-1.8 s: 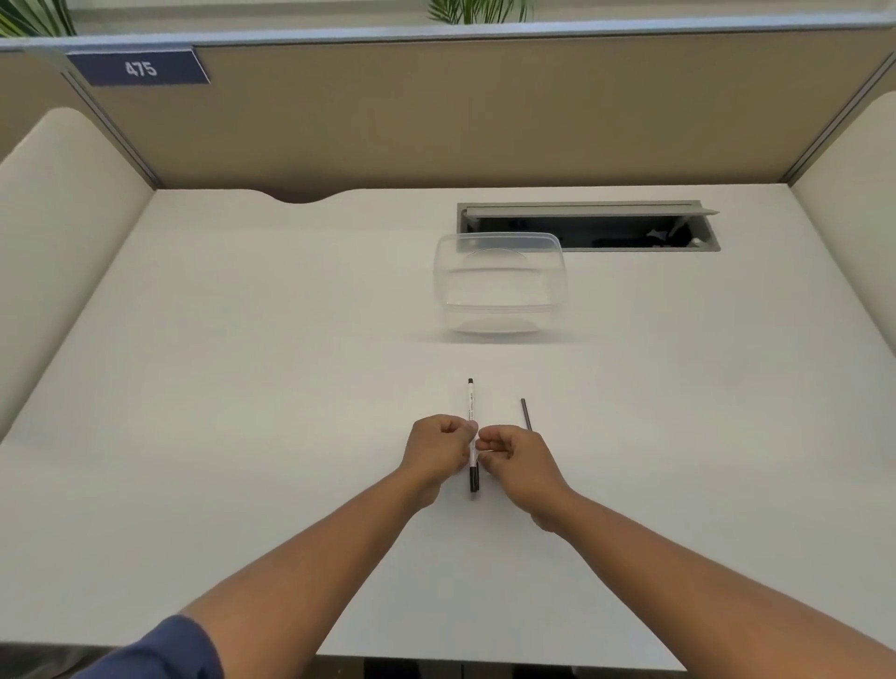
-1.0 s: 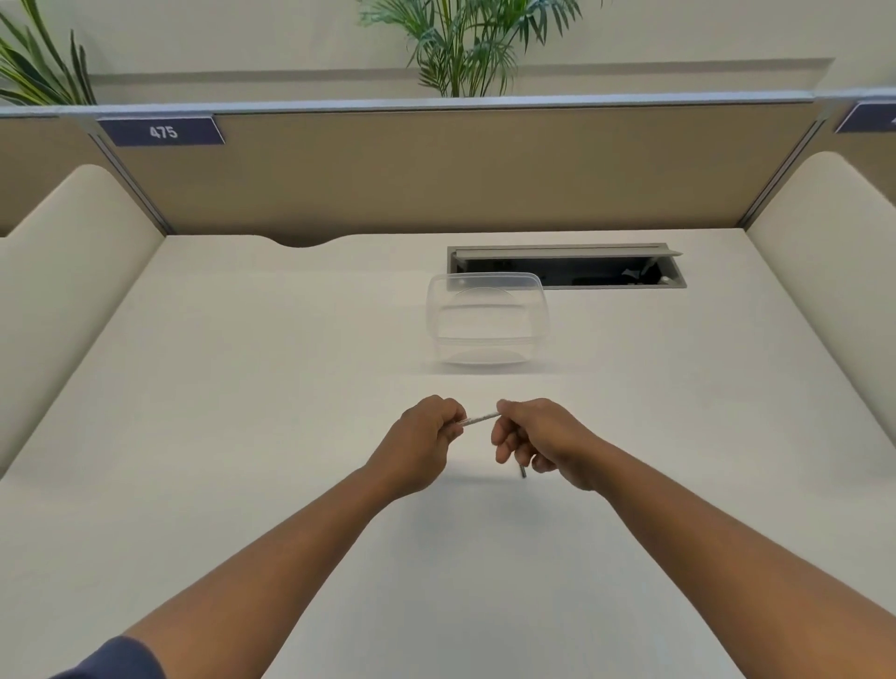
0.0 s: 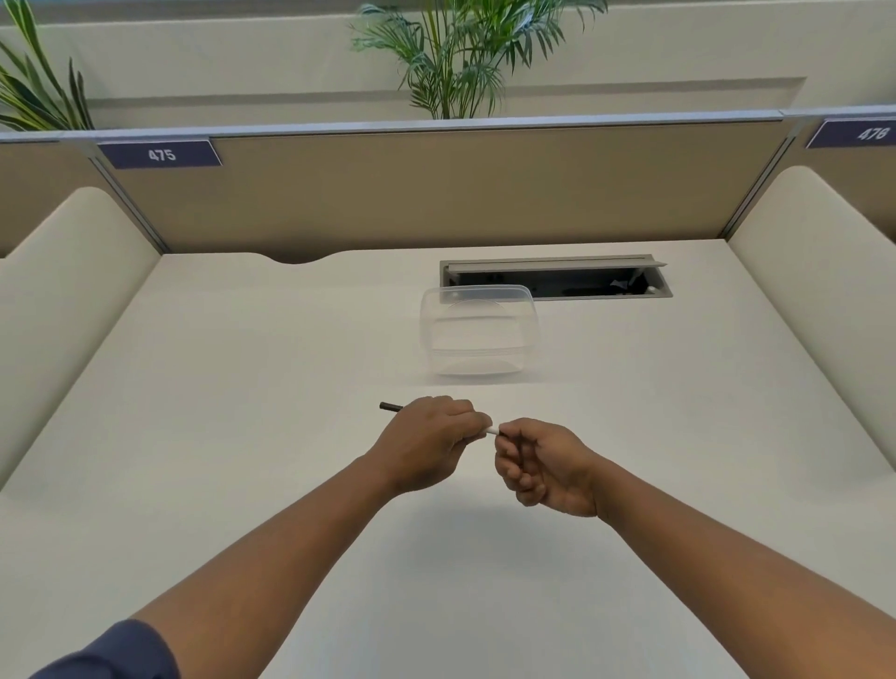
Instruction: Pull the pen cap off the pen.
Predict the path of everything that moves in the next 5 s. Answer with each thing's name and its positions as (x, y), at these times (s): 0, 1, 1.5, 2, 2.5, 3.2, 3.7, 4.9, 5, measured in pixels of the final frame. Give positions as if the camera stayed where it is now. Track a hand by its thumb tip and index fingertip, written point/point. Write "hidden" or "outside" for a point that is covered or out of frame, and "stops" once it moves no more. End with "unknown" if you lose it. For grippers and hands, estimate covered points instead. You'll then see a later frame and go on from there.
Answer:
white pen with black end: (441, 420) (442, 409) (453, 438) (441, 413) (445, 415) (443, 419) (440, 422) (439, 434) (440, 436)
left hand: (472, 427)/(480, 427) (490, 414)/(490, 427) (487, 436)/(483, 458) (488, 417)/(485, 430) (488, 415)/(469, 430) (486, 419)/(478, 436) (486, 423)/(475, 442) (486, 436)/(488, 452) (488, 436)/(488, 451)
right hand: (502, 433)/(517, 456) (508, 414)/(520, 447) (500, 442)/(514, 464) (508, 416)/(519, 447) (510, 407)/(510, 448) (505, 412)/(516, 450) (503, 416)/(499, 458) (503, 430)/(498, 466) (501, 428)/(499, 470)

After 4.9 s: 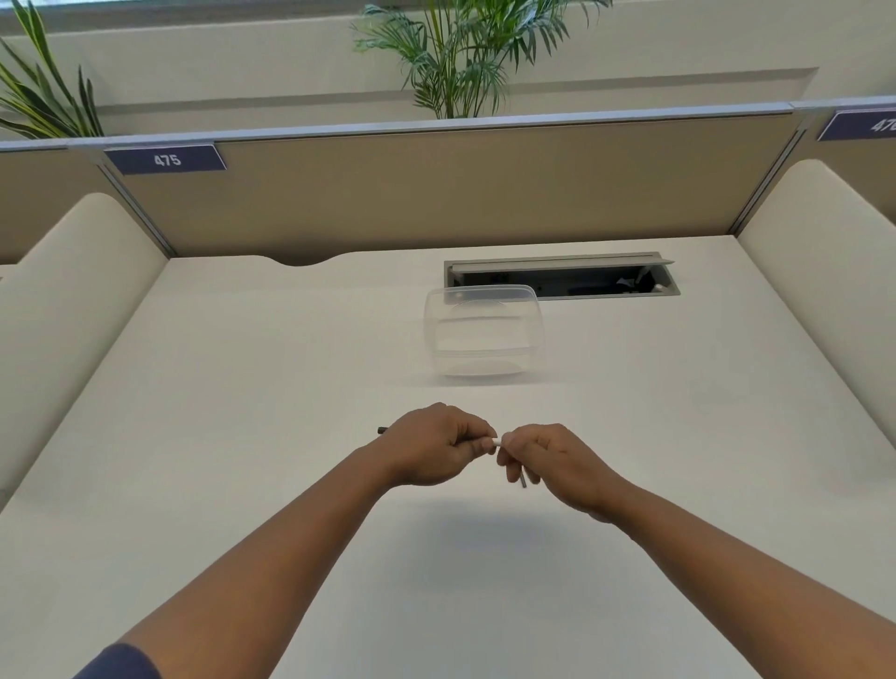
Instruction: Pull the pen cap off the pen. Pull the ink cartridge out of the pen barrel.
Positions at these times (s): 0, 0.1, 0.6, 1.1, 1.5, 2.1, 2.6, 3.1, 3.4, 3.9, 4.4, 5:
short black pen cap: hidden hidden hidden hidden hidden (511, 439) (531, 445) (561, 447) (556, 447) (552, 447) hidden hidden
left hand: (490, 438)/(492, 454) (492, 439)/(492, 454) (493, 446)/(495, 467) (495, 445)/(496, 463) (496, 439)/(491, 460) (502, 436)/(477, 455) (485, 429)/(464, 447) (488, 434)/(465, 453) (484, 441)/(472, 461) (485, 442)/(474, 459) (479, 449)/(486, 456) (475, 452)/(480, 445)
right hand: (506, 432)/(502, 469) (505, 430)/(503, 473) (508, 447)/(500, 468) (505, 441)/(509, 471) (507, 441)/(505, 461) (515, 435)/(529, 462) (543, 450)/(531, 450) (571, 462)/(569, 467) (561, 463)/(565, 469) (554, 461)/(565, 469) (545, 437)/(548, 444) (492, 452)/(491, 461)

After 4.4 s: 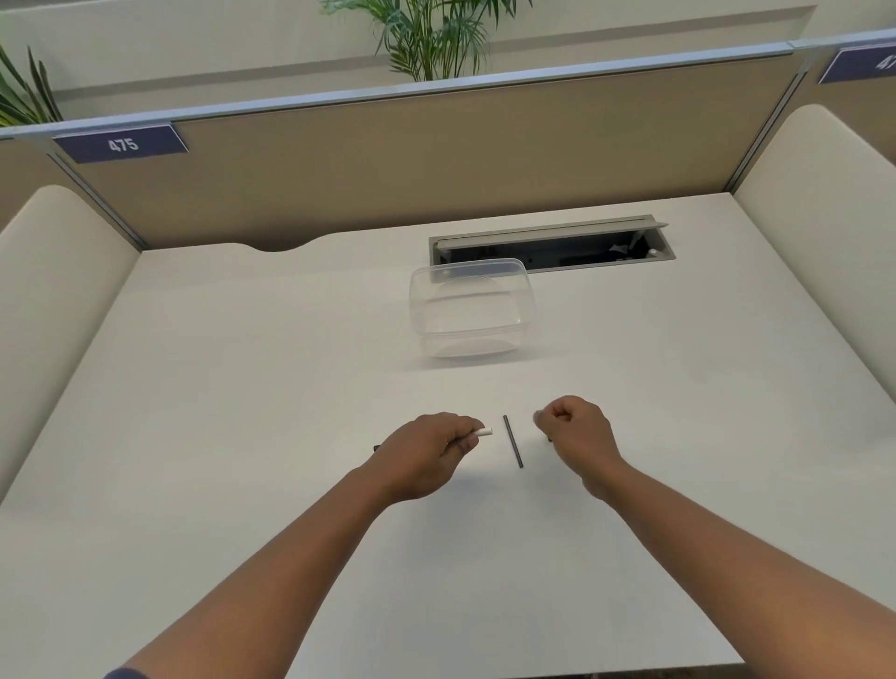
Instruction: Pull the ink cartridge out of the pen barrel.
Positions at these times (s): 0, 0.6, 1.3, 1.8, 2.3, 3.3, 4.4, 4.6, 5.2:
white pen with black end: (434, 440) (434, 433) (443, 414) (462, 410) (503, 394) (503, 408) (468, 401) (453, 399) (438, 412)
left hand: (470, 435)/(479, 441) (467, 438)/(472, 429) (439, 404)/(406, 389) (456, 387)/(434, 369) (438, 428)/(439, 415) (438, 425)/(441, 405) (482, 434)/(483, 433) (484, 431)/(483, 429) (485, 428)/(476, 429)
right hand: (539, 417)/(543, 424) (485, 437)/(484, 447) (484, 431)/(485, 442) (469, 434)/(468, 436) (490, 425)/(488, 415) (494, 421)/(494, 422) (493, 437)/(489, 424) (488, 447)/(486, 439) (483, 438)/(482, 443)

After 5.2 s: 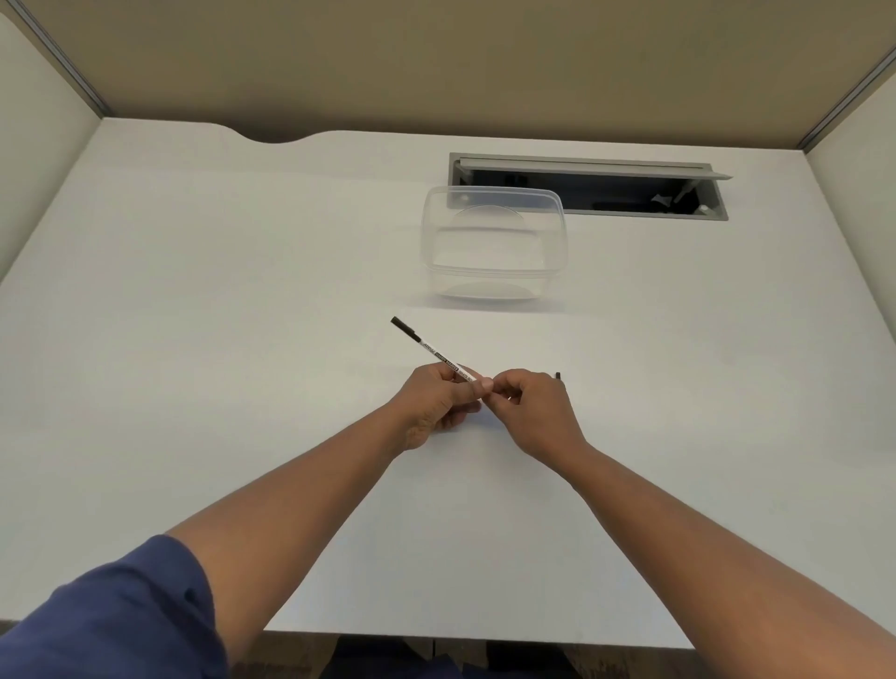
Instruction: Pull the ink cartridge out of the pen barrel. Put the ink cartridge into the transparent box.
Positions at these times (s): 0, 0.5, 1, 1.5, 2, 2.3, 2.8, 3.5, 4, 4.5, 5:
white pen with black end: (441, 358) (454, 369) (435, 376) (434, 378) (422, 372) (430, 367) (444, 347) (448, 339) (444, 333) (441, 348) (435, 384)
dark blue ink cartridge: hidden hidden (504, 398) (501, 399) (512, 385) (514, 343) (502, 240) (481, 263) (490, 266) stops
left hand: (493, 384)/(481, 383) (462, 387)/(474, 360) (431, 379)/(463, 370) (433, 381)/(461, 375) (413, 376)/(443, 377) (433, 367)/(456, 368) (442, 350)/(468, 342) (448, 342)/(474, 332) (448, 333)/(471, 328) (448, 350)/(472, 345) (453, 386)/(465, 376)
right hand: (487, 394)/(486, 399) (503, 394)/(506, 404) (504, 407)/(505, 385) (503, 403)/(497, 385) (521, 385)/(515, 394) (516, 340)/(509, 339) (507, 239)/(503, 247) (494, 263)/(486, 264) (497, 241)/(495, 238) (530, 335)/(525, 332) (524, 408)/(532, 412)

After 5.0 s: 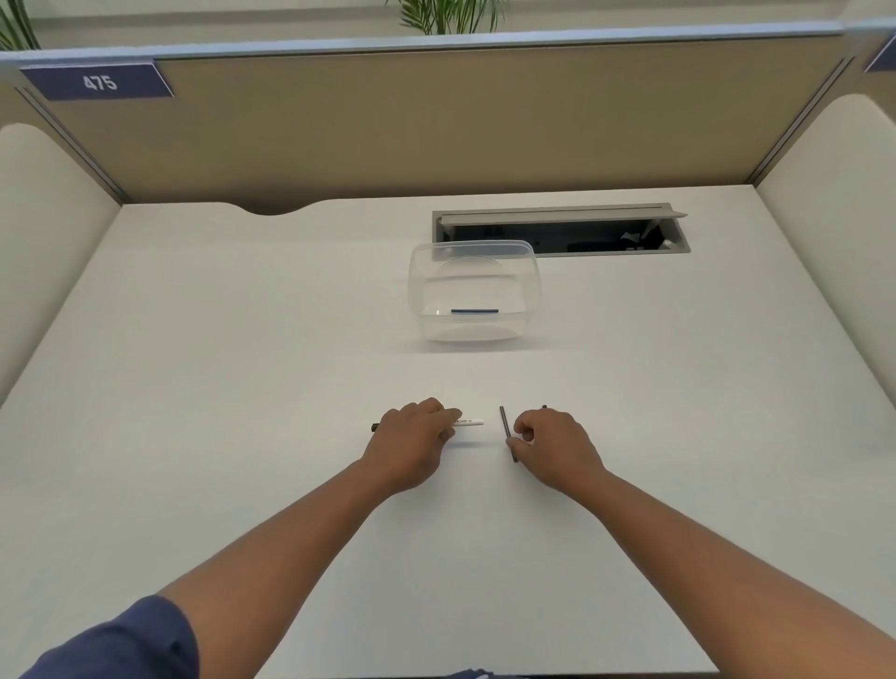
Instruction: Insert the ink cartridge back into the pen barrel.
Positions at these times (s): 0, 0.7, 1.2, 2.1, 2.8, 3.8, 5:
short black pen cap: (545, 409) (545, 409) hidden hidden hidden (546, 418) (499, 403)
dark blue ink cartridge: (508, 434) (504, 428) (501, 420) (513, 390) (494, 395) hidden hidden
left hand: (445, 424)/(457, 414) (441, 436)/(455, 426) (442, 436)/(457, 422) (454, 433)/(468, 433) (456, 427)/(469, 425) (457, 418)/(468, 417) (452, 422)/(467, 401)
right hand: (513, 440)/(522, 444) (527, 440)/(528, 450) (512, 439)/(512, 440) (506, 398)/(514, 391) (503, 409)/(500, 397) (545, 428)/(553, 435) (516, 411)/(510, 409)

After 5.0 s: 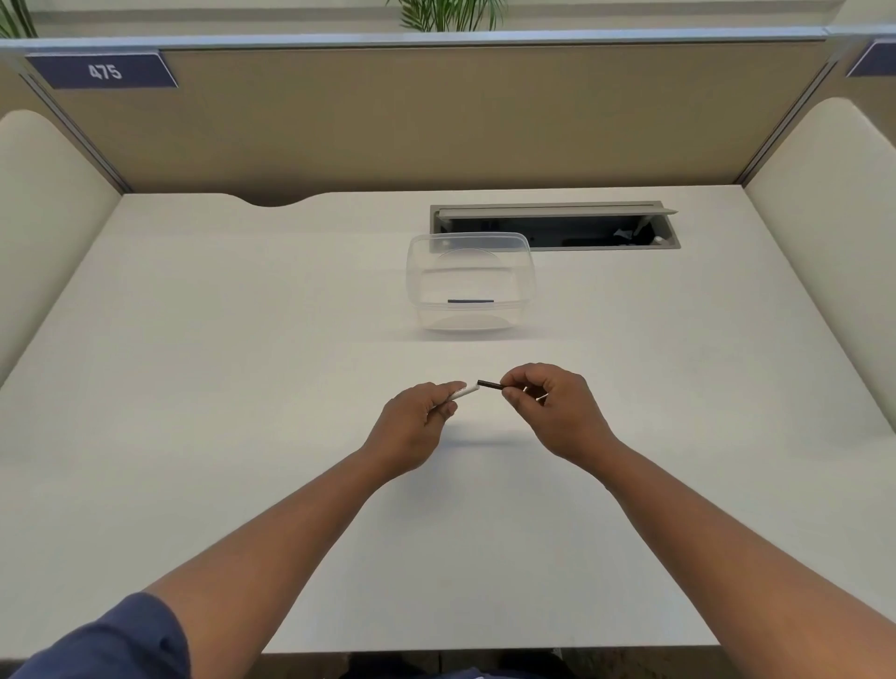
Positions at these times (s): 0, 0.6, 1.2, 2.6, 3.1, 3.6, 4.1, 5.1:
white pen with black end: (433, 409) (430, 410) (440, 414) (447, 409) (449, 418) (449, 409) stops
short black pen cap: (493, 385) (500, 400) (501, 411) hidden hidden hidden hidden hidden
left hand: (448, 405)/(462, 385) (450, 409)/(463, 394) (471, 411)/(474, 415) (478, 408)/(454, 422) (479, 416)/(481, 438) (484, 405)/(464, 427) (483, 410)/(478, 435) (484, 403)/(478, 431)
right hand: (510, 393)/(503, 391) (517, 402)/(505, 400) (506, 409)/(500, 412) (513, 417)/(509, 435) (509, 418)/(507, 418) (513, 410)/(513, 433) (511, 413)/(515, 429) (514, 401)/(511, 411)

